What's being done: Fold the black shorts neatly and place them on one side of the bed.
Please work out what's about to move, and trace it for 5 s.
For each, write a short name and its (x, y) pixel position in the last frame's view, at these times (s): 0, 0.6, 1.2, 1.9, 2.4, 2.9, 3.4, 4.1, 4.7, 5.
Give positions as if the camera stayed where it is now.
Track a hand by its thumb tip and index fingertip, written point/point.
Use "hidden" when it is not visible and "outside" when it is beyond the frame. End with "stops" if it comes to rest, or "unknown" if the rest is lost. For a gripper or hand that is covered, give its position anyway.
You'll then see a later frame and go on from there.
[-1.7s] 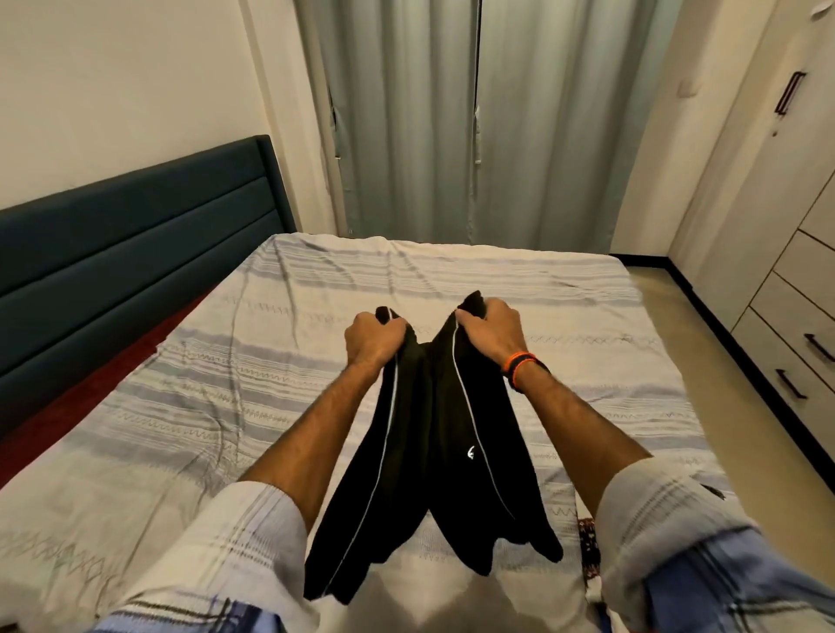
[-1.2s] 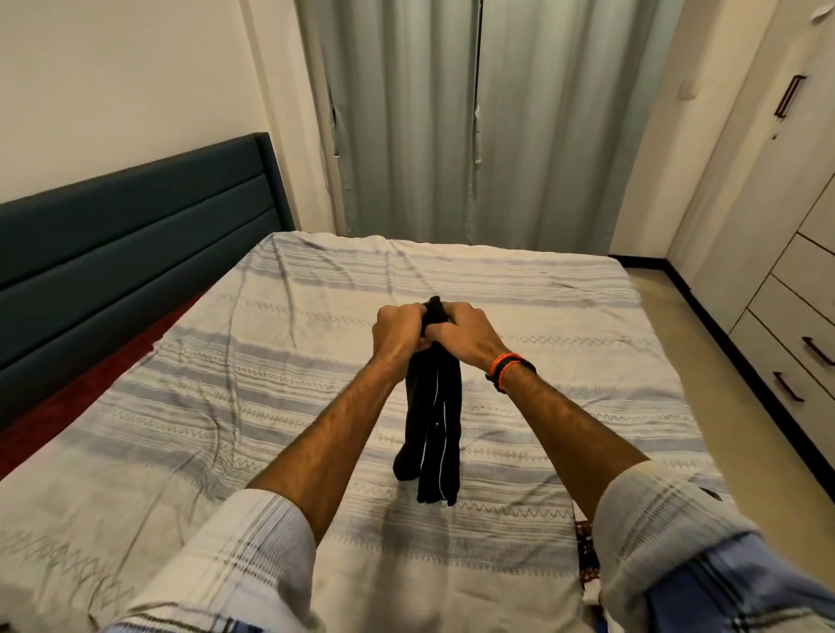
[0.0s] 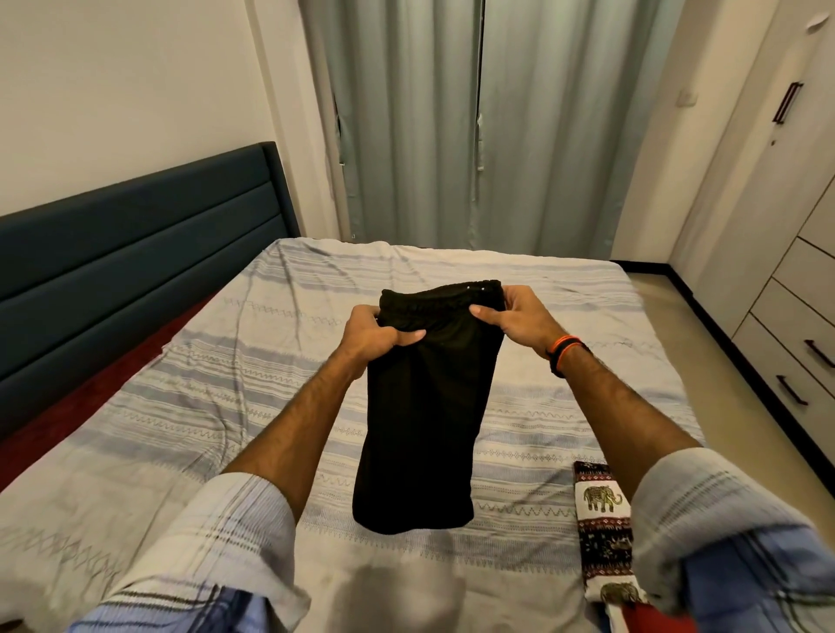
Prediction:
black shorts: (424, 409) (418, 416) (426, 450) (441, 517) (423, 359) (436, 477) (435, 576) (432, 559) (427, 538) (424, 539)
left hand: (422, 330)/(401, 316) (407, 345)/(380, 330) (404, 391)/(386, 373) (403, 417)/(388, 408) (376, 329)/(378, 324) (383, 488)/(383, 479) outside (396, 600)/(391, 592) (399, 519)/(387, 504) (416, 557)/(403, 538)
right hand: (473, 306)/(471, 300) (468, 327)/(470, 324) (482, 362)/(480, 364) (480, 380)/(481, 387) (469, 317)/(465, 310) (478, 472)/(471, 462) outside (483, 581)/(487, 575) (456, 509)/(464, 493) (446, 558)/(453, 535)

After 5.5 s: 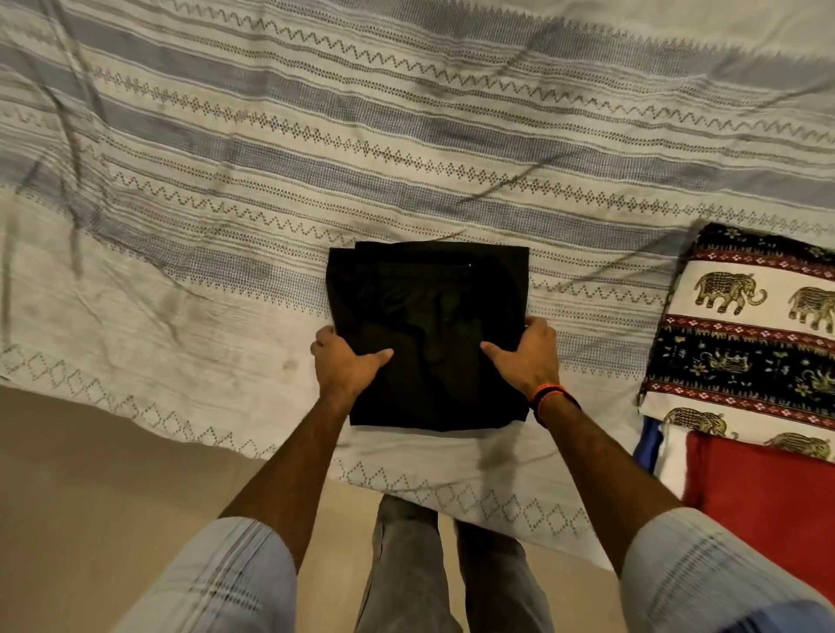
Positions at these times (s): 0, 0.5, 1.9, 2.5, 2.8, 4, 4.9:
black shorts: (432, 335) (436, 337) outside outside outside outside outside
left hand: (392, 349)/(334, 330) (410, 338)/(380, 309) outside outside outside outside outside
right hand: (483, 343)/(523, 322) (467, 327)/(488, 303) outside outside outside outside outside

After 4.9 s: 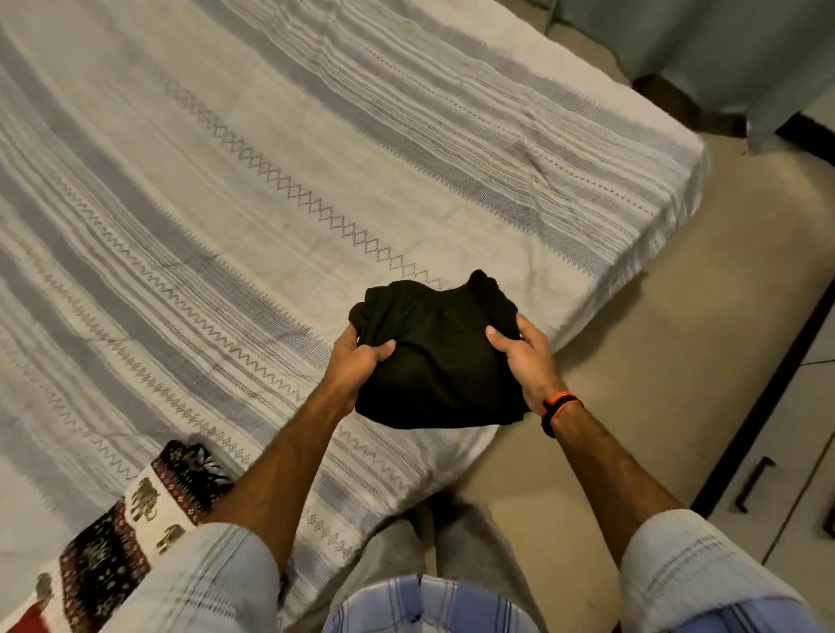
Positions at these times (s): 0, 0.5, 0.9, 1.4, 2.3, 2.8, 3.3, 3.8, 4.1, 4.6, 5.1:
black shorts: (438, 352) (475, 260) (465, 278) (475, 273) stops
folded elephant-print garment: (124, 542) (124, 542) (124, 542) (124, 542) (124, 542) (124, 542) (124, 542) (155, 580) (165, 579) (164, 584) (178, 601)
left hand: (394, 343)/(376, 318) (441, 235)/(422, 220) (451, 285)/(431, 259) (459, 282)/(434, 263) (230, 521)/(210, 499) outside outside/(61, 618) (136, 545)/(120, 514) (140, 557)/(143, 511) (143, 557)/(153, 541) (101, 594)/(125, 557)
right hand: (484, 325)/(496, 309) (520, 221)/(526, 210) (504, 280)/(507, 251) (496, 275)/(501, 251) (290, 496)/(302, 453) outside/(190, 613) outside/(195, 597) outside/(211, 621) (150, 624)/(214, 604) (164, 608)/(213, 583) outside/(253, 563)

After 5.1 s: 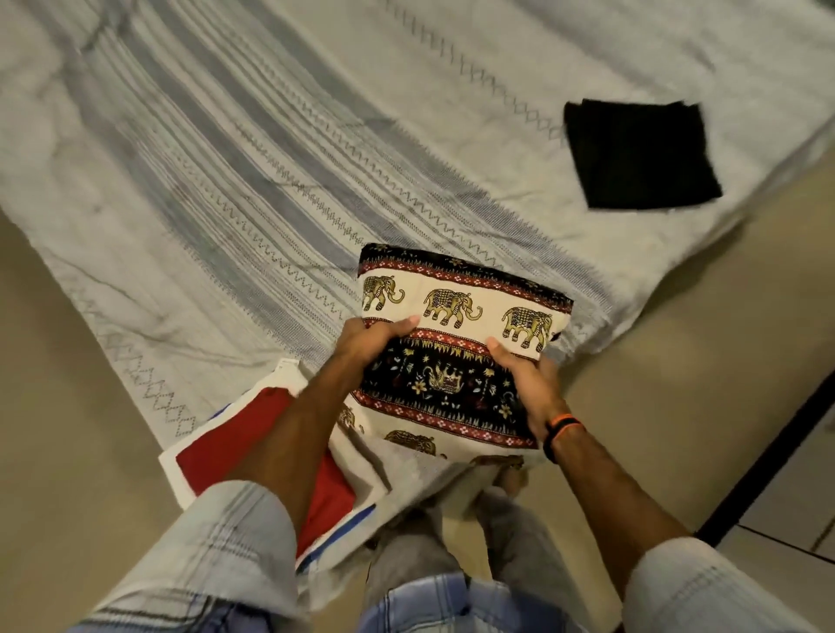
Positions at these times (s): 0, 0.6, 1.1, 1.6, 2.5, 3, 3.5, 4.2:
folded elephant-print garment: (451, 355) (582, 290) (578, 210) (546, 160) (519, 136) stops
left hand: (423, 316)/(385, 328) (575, 256)/(525, 278) (570, 163)/(529, 194) (535, 94)/(486, 149) (520, 119)/(482, 124) (533, 128)/(505, 127) (503, 290)/(460, 276) (259, 519)/(238, 507)
right hand: (485, 332)/(516, 331) (681, 250)/(683, 247) (661, 148)/(654, 146) (601, 87)/(597, 91) (567, 109)/(568, 96) (589, 116)/(595, 95) (564, 270)/(570, 240) (338, 482)/(349, 446)

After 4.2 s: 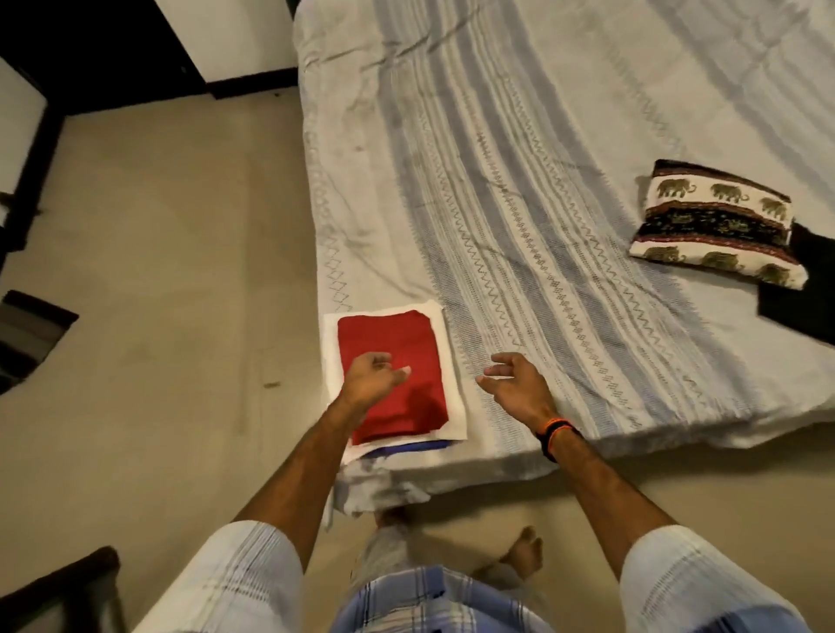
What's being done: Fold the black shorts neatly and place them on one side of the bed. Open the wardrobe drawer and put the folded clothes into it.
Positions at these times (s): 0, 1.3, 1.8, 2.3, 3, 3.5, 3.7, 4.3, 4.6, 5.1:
stack of folded red, white and blue clothes: (393, 377) (400, 386) (406, 357) (511, 341) (775, 342) (777, 311) (724, 327) (790, 313) stops
left hand: (410, 370)/(391, 359) (362, 365)/(358, 369) (366, 335)/(361, 334) (477, 313)/(466, 308) (782, 306)/(727, 309) (762, 282)/(722, 285) (701, 321)/(666, 293) (757, 323)/(725, 298) outside outside
right hand: (476, 378)/(491, 362) (394, 355)/(416, 353) (402, 328)/(429, 328) (530, 319)/(555, 317) outside (829, 293)/(822, 314) (759, 347)/(798, 337) (806, 339)/(823, 330) outside outside

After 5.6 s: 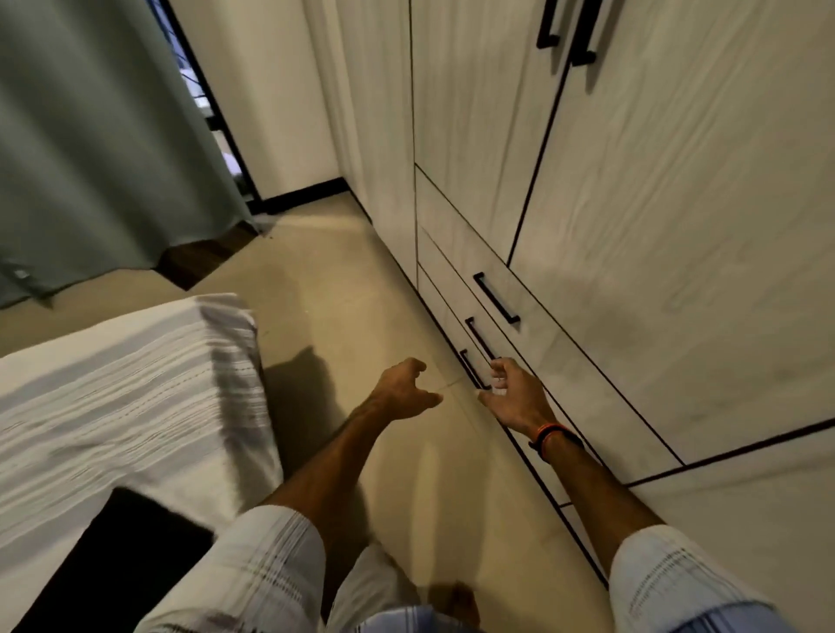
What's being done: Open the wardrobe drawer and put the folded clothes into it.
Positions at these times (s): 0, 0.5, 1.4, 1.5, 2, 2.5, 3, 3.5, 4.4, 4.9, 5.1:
wardrobe drawer with black handle: (500, 298) (500, 298) (496, 301) (494, 301) (472, 304) (478, 289) (480, 300) (469, 316) (426, 373) (427, 391) (434, 390)
left hand: (442, 397)/(420, 366) (472, 313)/(471, 295) (471, 316)/(495, 292) (471, 315)/(493, 292) (440, 329)/(462, 305) (474, 327)/(503, 302) (466, 350)/(497, 317) (459, 436)/(486, 386) (380, 553)/(403, 482) (344, 613)/(352, 526) outside/(359, 541)
right hand: (476, 395)/(491, 363) (483, 323)/(505, 310) (473, 326)/(503, 309) (474, 327)/(501, 309) (443, 345)/(469, 321) (501, 351)/(521, 332) (503, 400)/(539, 368) (472, 450)/(495, 397) (395, 569)/(408, 495) (374, 631)/(371, 552) outside/(373, 548)

